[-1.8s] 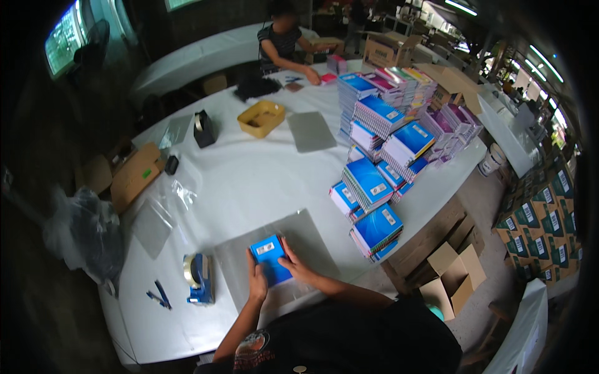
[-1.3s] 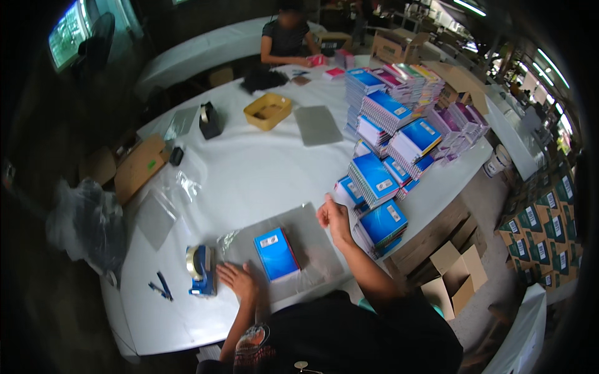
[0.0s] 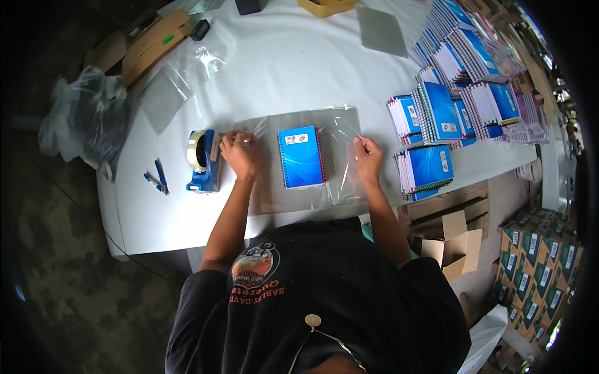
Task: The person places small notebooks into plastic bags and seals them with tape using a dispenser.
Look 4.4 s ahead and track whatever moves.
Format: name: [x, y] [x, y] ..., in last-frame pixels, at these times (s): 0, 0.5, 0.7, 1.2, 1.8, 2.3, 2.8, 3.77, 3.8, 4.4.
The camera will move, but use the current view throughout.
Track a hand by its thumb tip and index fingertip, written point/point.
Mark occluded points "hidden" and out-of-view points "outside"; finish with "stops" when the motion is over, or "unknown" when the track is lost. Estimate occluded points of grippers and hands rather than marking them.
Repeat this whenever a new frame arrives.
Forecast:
clear plastic wrapping sheet: [300, 158] [301, 160] [296, 158] [290, 156] [290, 148] [296, 149] [291, 150] [298, 157] stops
left hand: [253, 137]/[246, 135] [248, 144]/[243, 150] [243, 147]/[234, 147] [242, 144]/[236, 149] [244, 139]/[237, 143] [254, 139]/[245, 140] [251, 143]/[240, 142] [260, 166]/[250, 157] [264, 173]/[256, 166] [268, 158]/[262, 166]
right hand: [355, 139]/[355, 139] [348, 142]/[348, 140] [345, 141]/[347, 138] [337, 141]/[340, 143] [334, 136]/[337, 136] [335, 142]/[338, 140] [337, 141]/[338, 143] [332, 165]/[337, 161] [336, 168]/[342, 167] [330, 161]/[337, 167]

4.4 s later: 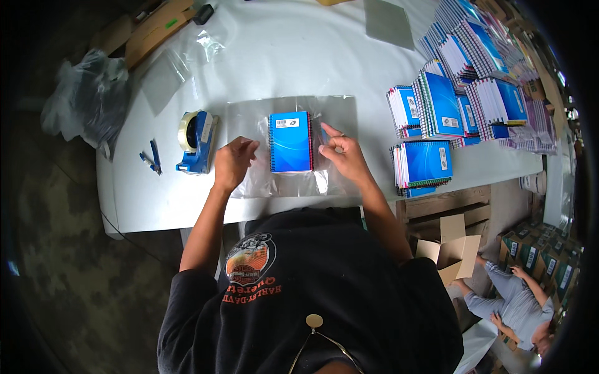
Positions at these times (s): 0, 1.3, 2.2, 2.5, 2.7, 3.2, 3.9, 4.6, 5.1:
stack of blue notebooks with red spiral: [290, 142] [290, 142] [290, 142] [290, 142] [290, 142] [296, 145] [278, 132] stops
clear plastic wrapping sheet: [290, 146] [294, 149] [298, 149] [296, 149] [297, 149] [297, 149] [278, 135] [278, 137] [276, 141]
left hand: [257, 142]/[253, 150] [288, 90]/[278, 75] [252, 191]/[241, 168] [187, 155]/[194, 157] [184, 185]/[189, 187] [287, 142]/[261, 136] [266, 140]/[258, 122] [278, 123]/[276, 109] [192, 159]/[167, 144]
right hand: [321, 148]/[328, 155] [289, 152]/[299, 157] [301, 158]/[305, 163] [307, 155]/[295, 153] [301, 156]/[288, 129] [298, 159]/[286, 118] [287, 123]/[294, 105] [287, 150]/[279, 134] [287, 144]/[282, 143]

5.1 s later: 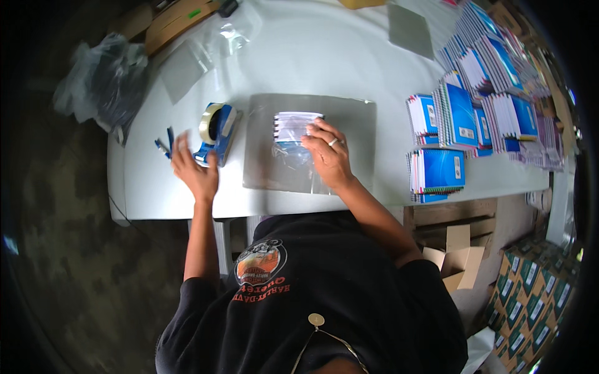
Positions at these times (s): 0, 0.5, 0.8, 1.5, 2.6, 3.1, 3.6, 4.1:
stack of blue notebooks with red spiral: [298, 132] [297, 128] [299, 128] [289, 131] [293, 125] [293, 127] [294, 125] [286, 120]
clear plastic wrapping sheet: [298, 137] [292, 136] [296, 135] [286, 138] [293, 125] [294, 125] [295, 126] [286, 120]
left hand: [210, 150]/[186, 133] [195, 164]/[206, 167] [205, 140]/[215, 144] [307, 167]/[308, 174] [281, 136]/[274, 117] [303, 156]/[274, 109] [293, 111]/[293, 108] [285, 142]/[291, 136]
right hand: [308, 142]/[305, 140] [309, 142]/[305, 139] [308, 142]/[306, 139] [284, 136]/[288, 92] [300, 119]/[311, 103] [289, 145]/[306, 115] [295, 143]/[290, 126] [298, 135]/[294, 120]

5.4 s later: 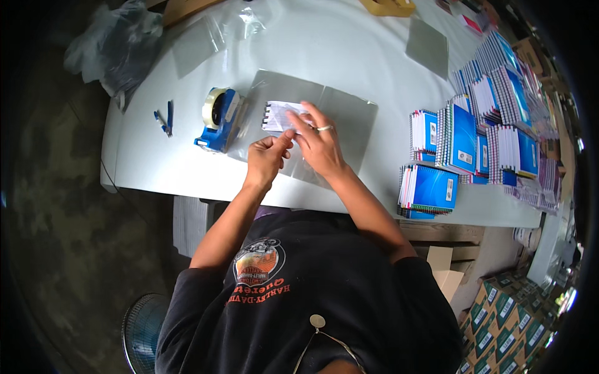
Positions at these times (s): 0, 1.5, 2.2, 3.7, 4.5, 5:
stack of blue notebooks with red spiral: [286, 118] [557, 177] [558, 171] hidden hidden hidden
clear plastic wrapping sheet: [286, 118] [557, 177] [558, 171] hidden hidden hidden
stack of blue notebooks with green spiral: [458, 138] [458, 138] [444, 136] [376, 92] [312, 144] [300, 146]
left hand: [291, 131]/[290, 148] [398, 145]/[394, 130] [440, 110]/[415, 101] [363, 99]/[374, 81] [307, 167]/[309, 140] [300, 171]/[292, 147]
right hand: [295, 133]/[291, 119] [540, 174]/[554, 171] [484, 206]/[485, 204] [385, 140]/[424, 108] [299, 161]/[324, 137] [289, 161]/[311, 142]

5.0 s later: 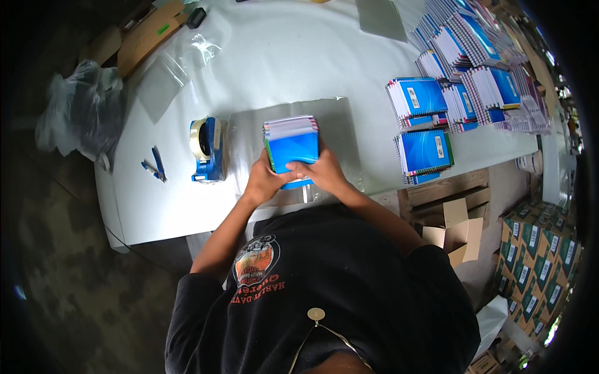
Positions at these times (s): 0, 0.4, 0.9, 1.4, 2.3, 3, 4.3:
stack of blue notebooks with green spiral: [292, 150] [300, 142] [301, 139] [298, 139] [292, 142] stops
left hand: [300, 173]/[284, 152] [308, 149]/[300, 156] [302, 143]/[276, 164] [288, 136]/[268, 124] [250, 145]/[243, 146] [243, 147]/[238, 151] [268, 156]/[263, 160]
right hand: [287, 167]/[301, 142] [295, 140]/[305, 151] [299, 134]/[322, 146] [308, 131]/[317, 110] [351, 131]/[364, 120] [348, 127]/[357, 124] [321, 132]/[328, 140]

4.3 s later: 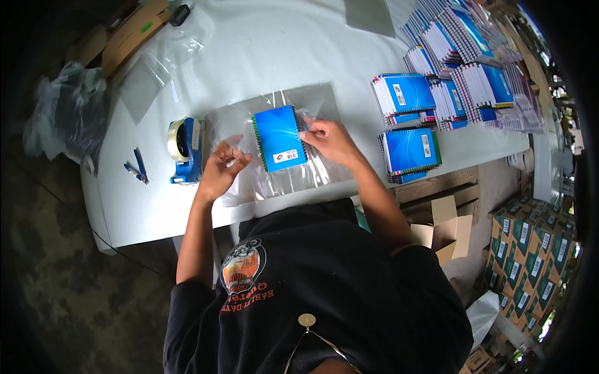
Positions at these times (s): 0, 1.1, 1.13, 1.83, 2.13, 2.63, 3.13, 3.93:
clear plastic wrapping sheet: [279, 144] [277, 145] [276, 145] [267, 145] stops
left hand: [248, 156]/[243, 160] [270, 88]/[256, 88] [276, 100]/[262, 98] [272, 151]/[264, 118] [284, 162]/[256, 136] [257, 205]/[256, 202] [180, 202]/[185, 201] [200, 154]/[200, 146]
right hand: [302, 131]/[309, 139] [270, 146]/[279, 146] [270, 146]/[279, 145] [266, 148]/[273, 147] [272, 146]/[281, 148] [279, 153]/[279, 152] [277, 155]/[264, 124] [255, 141]/[278, 90]

